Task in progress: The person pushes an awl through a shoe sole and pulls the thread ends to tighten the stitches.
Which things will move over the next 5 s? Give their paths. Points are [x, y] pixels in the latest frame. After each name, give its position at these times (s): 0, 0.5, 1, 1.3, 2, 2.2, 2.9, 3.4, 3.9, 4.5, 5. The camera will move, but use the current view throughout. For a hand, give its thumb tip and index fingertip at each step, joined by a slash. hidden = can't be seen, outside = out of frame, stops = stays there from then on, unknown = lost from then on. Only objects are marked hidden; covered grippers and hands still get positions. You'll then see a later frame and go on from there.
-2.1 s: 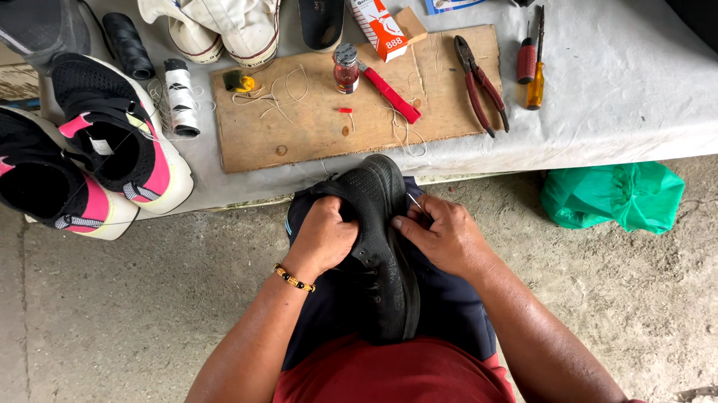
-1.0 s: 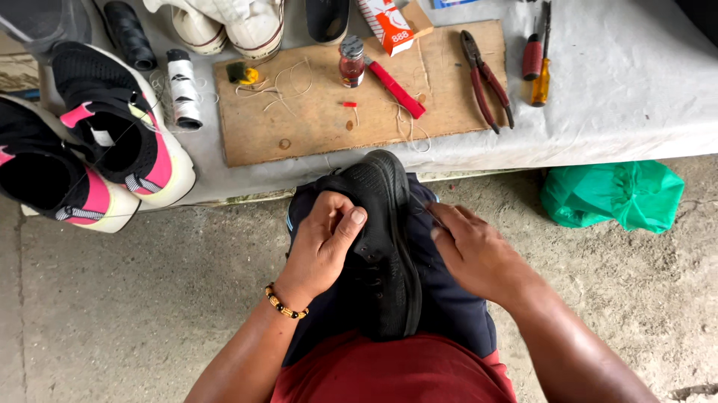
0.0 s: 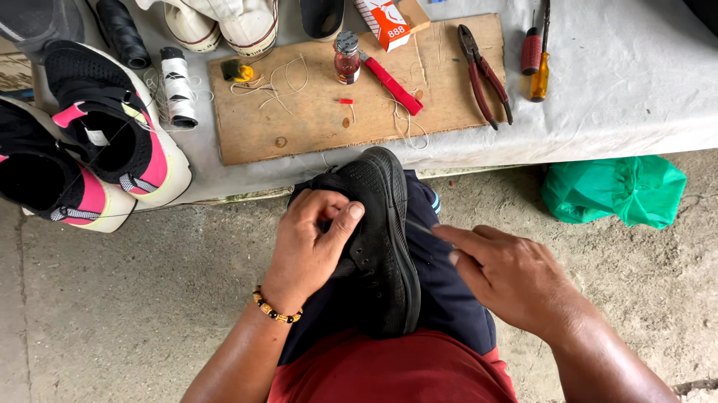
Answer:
stitching awl: [436, 235] [424, 227] [423, 227] [426, 224] [420, 224] [410, 221] [412, 219] [413, 218] [401, 215] [418, 216] [420, 207]
left hand: [358, 208]/[350, 219] [375, 222]/[372, 232] [369, 223]/[370, 232] [361, 224]/[361, 234] [360, 226]/[360, 234] [365, 225]/[369, 230] [370, 228]/[377, 225] [326, 230]/[329, 225] [357, 217]/[370, 206] [354, 228]/[373, 219] [364, 216]/[369, 210]
right hand: [457, 256]/[435, 229] [436, 241]/[419, 220] [438, 242]/[418, 221] [443, 238]/[426, 217] [443, 239]/[418, 218] [438, 239]/[404, 214] [419, 226]/[390, 207] [420, 225]/[417, 215] [403, 219]/[411, 216] [400, 221]/[427, 217] [401, 225]/[414, 211]

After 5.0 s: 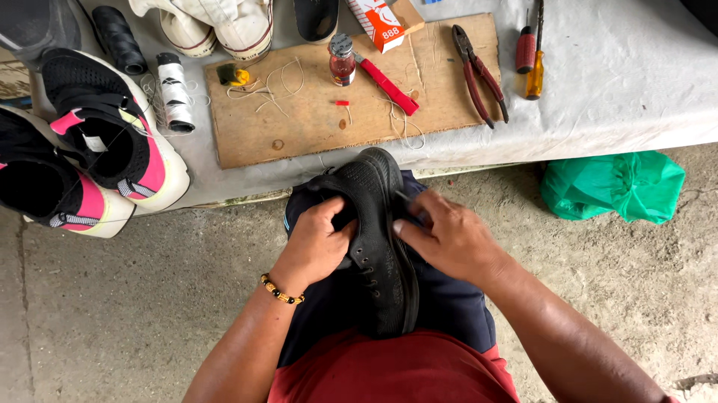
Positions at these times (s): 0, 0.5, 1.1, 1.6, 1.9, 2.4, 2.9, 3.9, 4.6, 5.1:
black sneaker: [377, 242] [376, 240] [375, 242] [375, 241] [373, 262] [373, 262] [373, 262] [373, 262] [373, 262] [373, 243]
stitching awl: [417, 207] [424, 223] [415, 212] [427, 218] [437, 222] [440, 227] [445, 227] [418, 212] [430, 227] [454, 238]
black stitching thread: hidden [321, 266] [391, 212] [394, 210] [395, 210] [404, 213] [406, 219] [399, 211] [395, 212] [393, 213]
left hand: [362, 218]/[366, 211] [317, 215]/[308, 230] [354, 222]/[357, 209] [347, 214]/[353, 208] [365, 209]/[366, 199] [400, 209]/[401, 205] [395, 223]/[404, 196] [380, 218]/[391, 207] [360, 246]/[362, 240] [348, 220]/[341, 228]
right hand: [398, 225]/[412, 211] [420, 217]/[410, 227] [420, 213]/[409, 207] [435, 221]/[423, 226] [436, 225]/[423, 225] [422, 239]/[420, 223] [422, 234]/[414, 221] [400, 214]/[402, 211] [414, 234]/[415, 205] [449, 214]/[452, 240]

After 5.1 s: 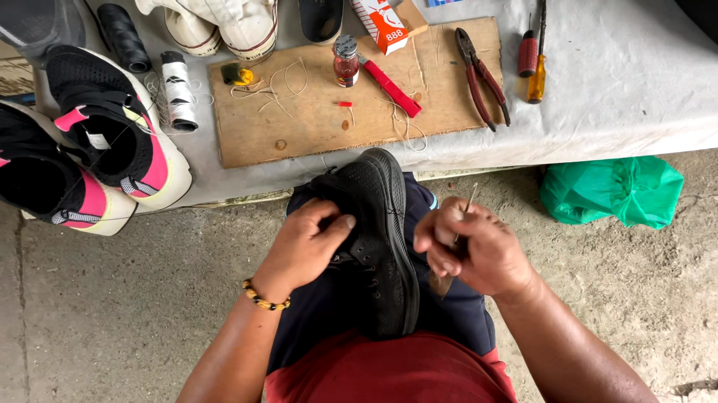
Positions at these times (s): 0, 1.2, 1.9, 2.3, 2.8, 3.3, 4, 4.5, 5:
stitching awl: [457, 238] [413, 209] [450, 213] [448, 212] [422, 237] [420, 237] [398, 224] [409, 223] [420, 222]
black stitching thread: [395, 213] hidden hidden hidden hidden hidden hidden hidden [321, 269]
left hand: [350, 220]/[343, 227] [354, 221]/[349, 225] [331, 207]/[315, 209] [355, 252]/[331, 280] [365, 241]/[370, 232] [368, 240]/[374, 231] [370, 240]/[375, 225] [370, 241]/[376, 226] [334, 231]/[328, 216]
right hand: [451, 215]/[454, 241] [382, 224]/[411, 224] [433, 189]/[435, 175] [443, 215]/[439, 189] [434, 250]/[417, 227] [436, 248]/[416, 227] [430, 243]/[396, 216] [417, 240]/[389, 213] [422, 230]/[426, 215]

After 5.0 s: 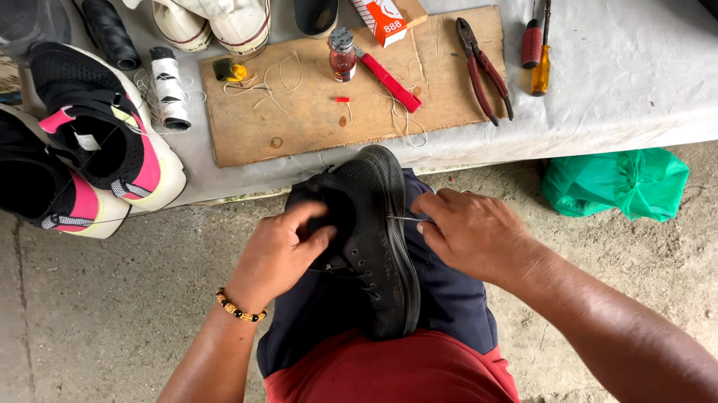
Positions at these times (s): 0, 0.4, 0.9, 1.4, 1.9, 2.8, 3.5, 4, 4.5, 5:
stitching awl: [420, 221] [407, 219] [400, 216] [422, 217] [449, 240] [417, 215] [420, 215] [426, 224] [484, 248] [463, 240]
black stitching thread: [320, 269] [335, 220] hidden hidden hidden [323, 265] [321, 266] [326, 266] [436, 226] [428, 208]
left hand: [332, 230]/[325, 215] [295, 229]/[306, 228] [361, 219]/[371, 206] [359, 227]/[367, 224] [356, 217]/[348, 227] [311, 205]/[306, 209] [308, 210]/[302, 204] [313, 213]/[306, 201] [417, 223]/[412, 218] [425, 222]/[424, 213]
right hand: [422, 228]/[426, 213] [410, 221]/[414, 222] [401, 217]/[404, 214] [398, 216]/[435, 224] [453, 192]/[431, 227] [422, 214]/[409, 209] [427, 219]/[419, 213] [428, 224]/[419, 220] [485, 256]/[452, 243] [409, 220]/[400, 219]

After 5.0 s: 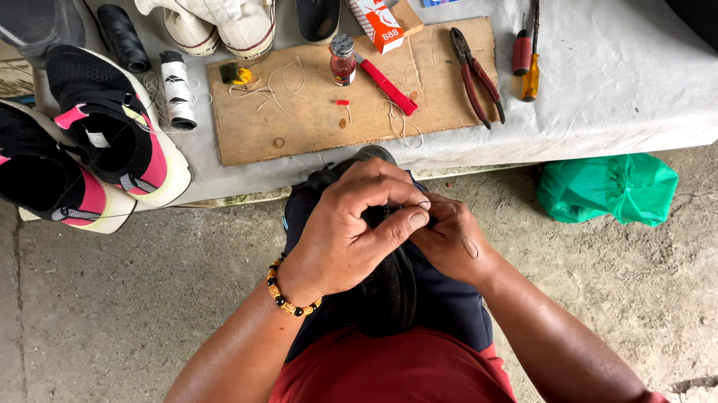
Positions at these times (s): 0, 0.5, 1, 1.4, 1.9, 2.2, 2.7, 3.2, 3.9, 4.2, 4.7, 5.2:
black sneaker: [384, 266] [384, 266] [375, 239] stops
stitching awl: [460, 237] [538, 237] [420, 224] [452, 248] [413, 212] [412, 212] [429, 211] [434, 208] [417, 236] [419, 236] [412, 231] [398, 224]
black stitching thread: [426, 204] [445, 224] [415, 216] [394, 209] [347, 245] [326, 261] [325, 261] hidden hidden hidden hidden hidden
left hand: [422, 213]/[422, 204] [335, 204]/[339, 201] [347, 239]/[350, 242] [303, 217]/[295, 242] [349, 222]/[348, 218] [339, 217]/[319, 229] [326, 209]/[312, 213] [373, 239]/[357, 251] [369, 244]/[375, 224] stops
right hand: [408, 217]/[399, 217] [523, 244]/[516, 235] [407, 225]/[407, 192] [444, 216]/[448, 244] [384, 228]/[410, 215] [379, 229]/[405, 219] [403, 216]/[413, 205] [432, 214]/[420, 197] [431, 245]/[413, 223] [435, 247]/[412, 225] [436, 243]/[407, 224] [428, 244]/[398, 219]

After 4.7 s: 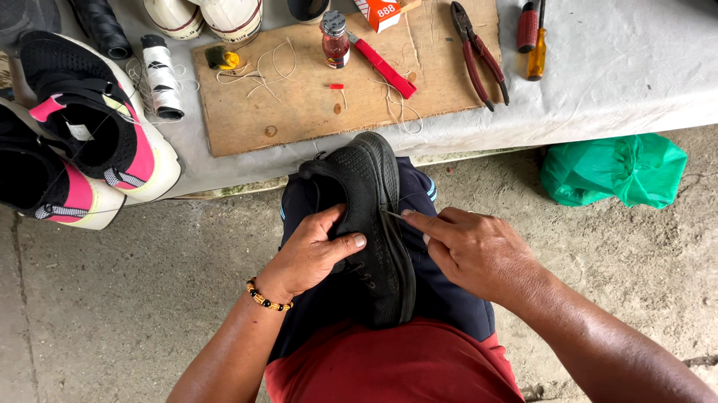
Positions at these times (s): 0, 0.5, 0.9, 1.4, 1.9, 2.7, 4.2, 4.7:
stitching awl: [409, 221] [394, 214] [396, 214] [398, 213] [399, 212] [391, 210] [413, 204] [418, 219]
black stitching thread: hidden hidden hidden hidden hidden hidden [304, 257] [386, 205]
left hand: [365, 237]/[371, 215] [365, 240]/[370, 216] [366, 239]/[372, 215] [369, 244]/[372, 216] [338, 211]/[344, 200] [336, 209]/[350, 200] [294, 191]/[287, 207] [323, 193]/[320, 182]
right hand: [434, 232]/[404, 214] [426, 234]/[395, 208] [418, 229]/[387, 203] [416, 225]/[384, 204] [409, 218]/[404, 210] [393, 211]/[398, 209] [424, 206]/[411, 200] [425, 222]/[414, 226]

